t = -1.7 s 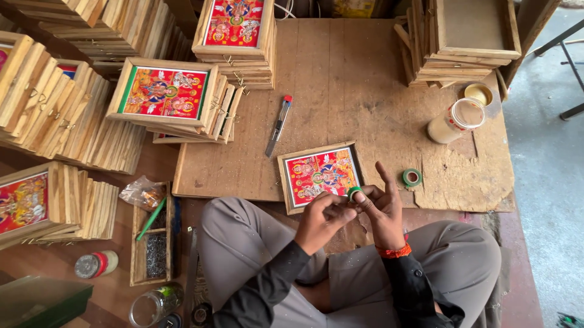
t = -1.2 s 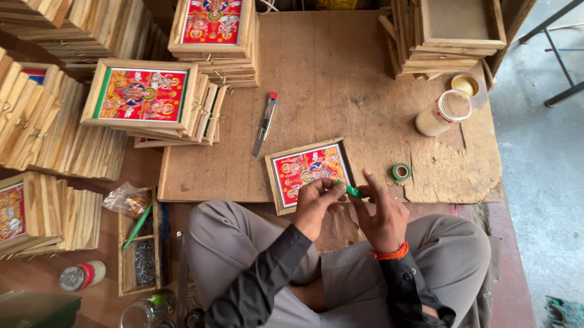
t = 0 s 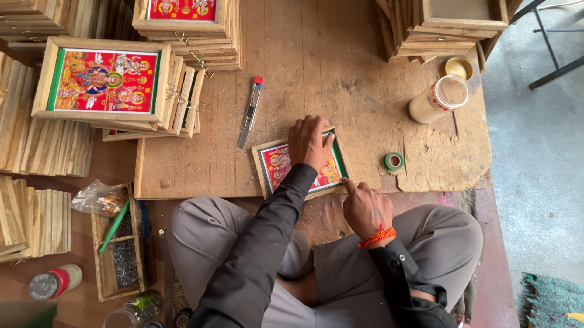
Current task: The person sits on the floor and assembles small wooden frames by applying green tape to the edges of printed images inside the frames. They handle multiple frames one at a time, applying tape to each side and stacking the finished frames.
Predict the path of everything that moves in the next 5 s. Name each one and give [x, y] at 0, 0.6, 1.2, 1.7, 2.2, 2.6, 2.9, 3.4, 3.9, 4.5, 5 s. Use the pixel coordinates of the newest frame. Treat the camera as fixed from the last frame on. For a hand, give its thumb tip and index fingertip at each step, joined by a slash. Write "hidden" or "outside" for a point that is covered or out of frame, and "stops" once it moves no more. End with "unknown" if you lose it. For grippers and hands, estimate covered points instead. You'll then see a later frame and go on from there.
green tape roll: [351, 192] [352, 192] [353, 191] [354, 191] [354, 192] [355, 197] [354, 197] [358, 188] [357, 181] [345, 184] [348, 183]
left hand: [331, 134]/[323, 128] [321, 174]/[343, 178] [321, 144]/[329, 133] [382, 113]/[395, 99] [334, 178]/[339, 173] [327, 180]/[338, 176] [329, 174]/[332, 170] [268, 152]/[265, 148] [288, 200]/[288, 187] [332, 207]/[333, 196] [338, 193]/[337, 186]
right hand: [352, 197]/[345, 179] [349, 198]/[351, 168] [353, 200]/[354, 169] [355, 199]/[356, 170] [352, 200]/[354, 169] [351, 201]/[351, 169] [352, 204]/[352, 169] [356, 185]/[373, 155] [359, 178]/[372, 153] [349, 185]/[344, 172] [348, 186]/[349, 173]

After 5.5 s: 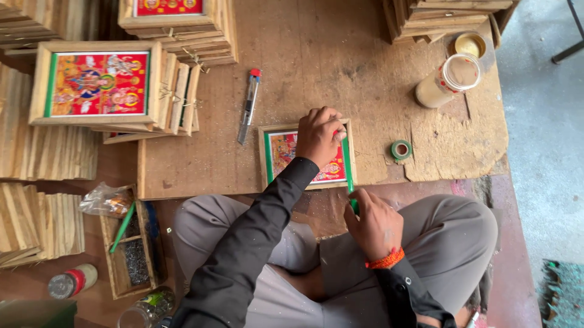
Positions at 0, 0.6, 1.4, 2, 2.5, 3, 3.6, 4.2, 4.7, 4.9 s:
green tape roll: [354, 205] [350, 192] [351, 187] [352, 182] [351, 182] [351, 183] stops
wooden frame with red deity print: [308, 156] [307, 155] [296, 160] [299, 162] stops
left hand: [340, 132]/[338, 132] [340, 128]/[339, 129] [319, 124]/[309, 118] [306, 134]/[319, 121] [321, 158]/[338, 163] [322, 168]/[335, 155] [274, 181]/[275, 178] [310, 176]/[312, 169] [331, 174]/[336, 168] [324, 157]/[322, 153]
right hand: [349, 202]/[353, 195] [350, 200]/[348, 175] [351, 191]/[342, 163] [354, 192]/[350, 160] stops

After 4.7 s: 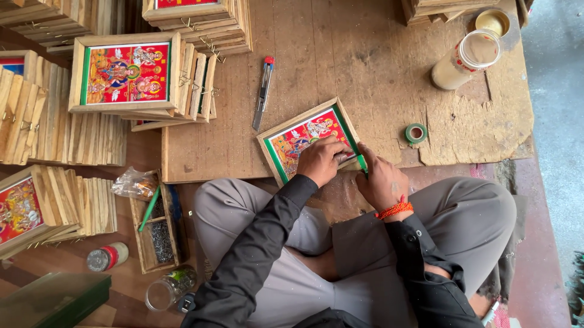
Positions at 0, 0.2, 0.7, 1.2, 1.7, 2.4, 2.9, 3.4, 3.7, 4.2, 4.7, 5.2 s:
green tape roll: [364, 168] [364, 168] [367, 170] [375, 162] [368, 163] [379, 159] [385, 157] [409, 148] [365, 159] [355, 156] [365, 176] hidden
wooden frame with red deity print: [310, 145] [312, 143] [310, 147] [149, 65] [117, 77] stops
wooden frame with red deity print: [187, 5] [187, 5] [187, 5] [187, 5] [187, 5] outside [295, 129] [304, 150] [305, 152] [305, 152] [310, 148] [307, 145]
left hand: [342, 156]/[347, 151] [334, 140]/[333, 136] [329, 178]/[330, 169] [149, 130]/[151, 113] [162, 72]/[160, 47] [255, 20]/outside [250, 114]/[245, 113] [274, 191]/[278, 183] [340, 193]/[331, 179] [341, 157]/[345, 156] [333, 110]/[325, 112] [333, 112]/[328, 116]
right hand: [361, 174]/[360, 142] [362, 176]/[361, 142] [360, 171]/[369, 139] [366, 159]/[381, 129] [357, 161]/[373, 130] [371, 157]/[391, 127] [378, 152]/[404, 126] [411, 147]/[431, 126] [371, 159]/[380, 132] [356, 164]/[371, 131] [360, 174]/[362, 168] [360, 173]/[354, 156]

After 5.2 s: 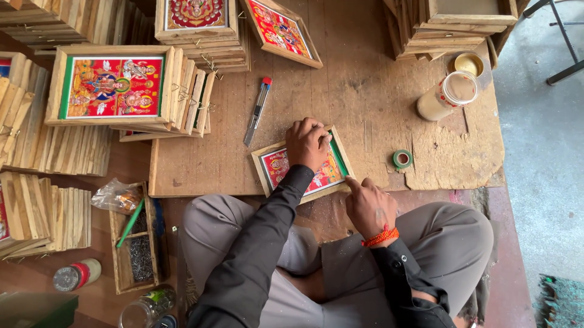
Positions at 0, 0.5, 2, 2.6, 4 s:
left hand: [328, 135]/[323, 138] [329, 136]/[322, 135] [335, 176]/[342, 173] [354, 145]/[352, 143] [327, 182]/[326, 180]
right hand: [353, 195]/[347, 178] [351, 191]/[346, 179] [359, 195]/[355, 166] [357, 197]/[353, 166] [357, 205]/[350, 169]

